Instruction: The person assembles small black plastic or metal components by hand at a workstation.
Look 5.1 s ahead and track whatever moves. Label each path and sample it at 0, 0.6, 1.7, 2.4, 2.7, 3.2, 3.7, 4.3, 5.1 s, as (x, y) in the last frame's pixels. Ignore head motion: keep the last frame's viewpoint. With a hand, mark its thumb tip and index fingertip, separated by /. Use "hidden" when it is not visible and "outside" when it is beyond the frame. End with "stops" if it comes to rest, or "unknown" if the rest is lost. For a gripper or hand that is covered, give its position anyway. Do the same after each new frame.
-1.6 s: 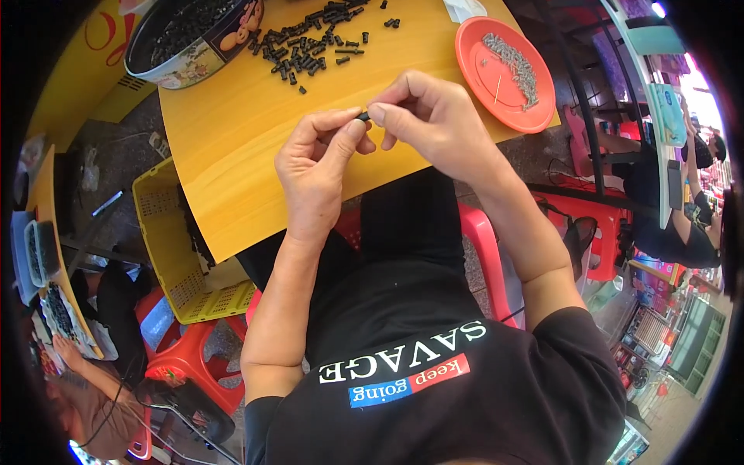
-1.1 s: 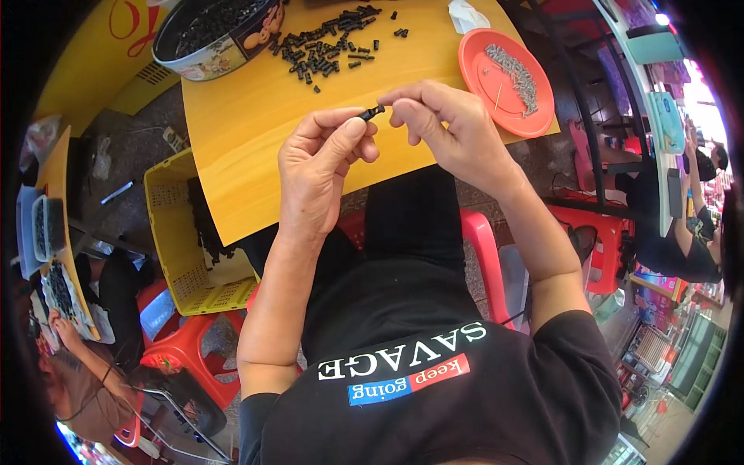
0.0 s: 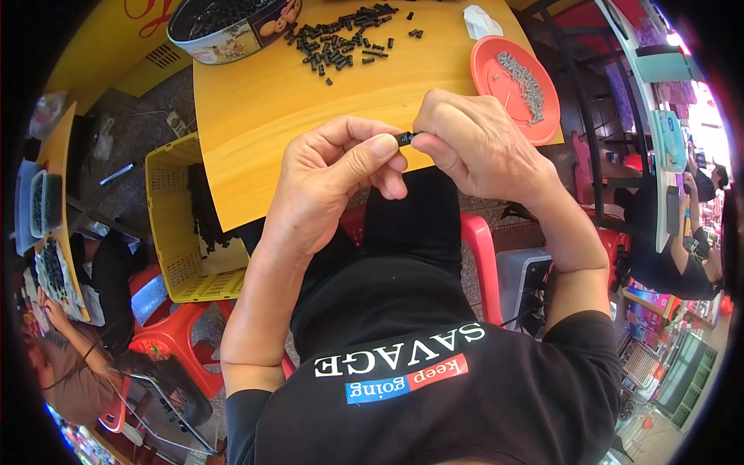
black plastic connector assembly: (403, 139) (411, 150) (420, 150) (429, 153) (423, 169) (370, 149) (376, 143) (179, 168) hidden
left hand: (386, 141)/(397, 136) (405, 163)/(406, 150) (407, 165)/(411, 142) (411, 164)/(424, 142) (413, 175)/(420, 151) (368, 157)/(369, 134) (370, 150)/(378, 126) (181, 176)/(176, 161) (264, 119)/(264, 97)
right hand: (410, 148)/(437, 137) (414, 152)/(442, 143) (452, 137)/(408, 147) (456, 142)/(409, 151) (443, 158)/(423, 164) (390, 138)/(366, 160) (394, 131)/(370, 142) (388, 16)/(389, 10) (389, 36)/(370, 38)

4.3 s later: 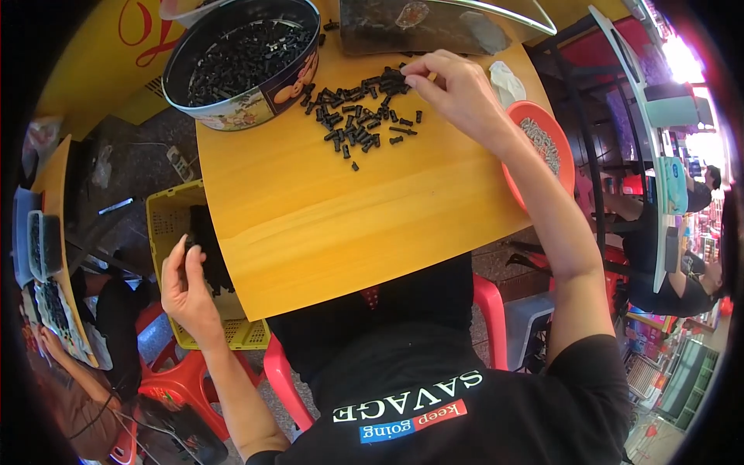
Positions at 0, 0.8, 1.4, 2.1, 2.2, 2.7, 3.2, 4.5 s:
black plastic socket piece: hidden (405, 136) (409, 212) (394, 200) (396, 201) (394, 201) (398, 198) (403, 199)
left hand: (193, 253)/(185, 236) (288, 220)/(288, 198) (404, 223)/(402, 203) (390, 210)/(395, 195) (391, 211)/(395, 197) (390, 210)/(394, 196) (395, 207)/(396, 190) (404, 209)/(403, 192)
right hand: (413, 81)/(412, 70) (431, 137)/(404, 129) (422, 212)/(416, 203) (540, 145)/(540, 138) (535, 148)/(534, 141) (523, 141)/(524, 139) (521, 152)/(518, 138) (419, 198)/(414, 190)

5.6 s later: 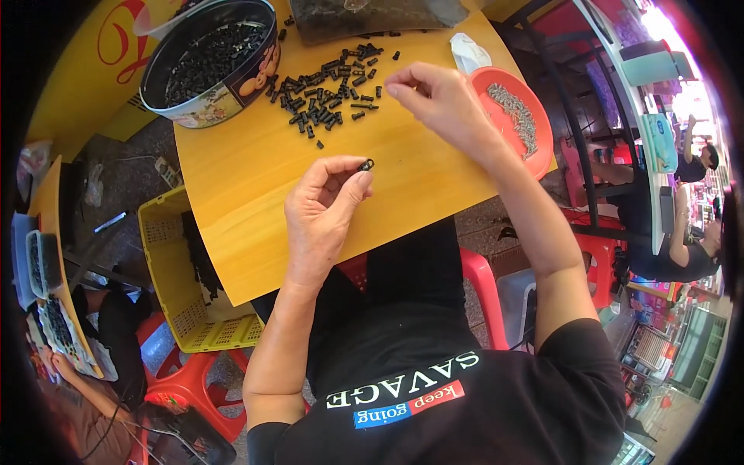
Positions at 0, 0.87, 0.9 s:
small black plastic insert: (379, 92) (378, 162) (378, 162)
right hand: (393, 90)/(392, 87) (387, 150)/(376, 146) (386, 151)/(376, 148)

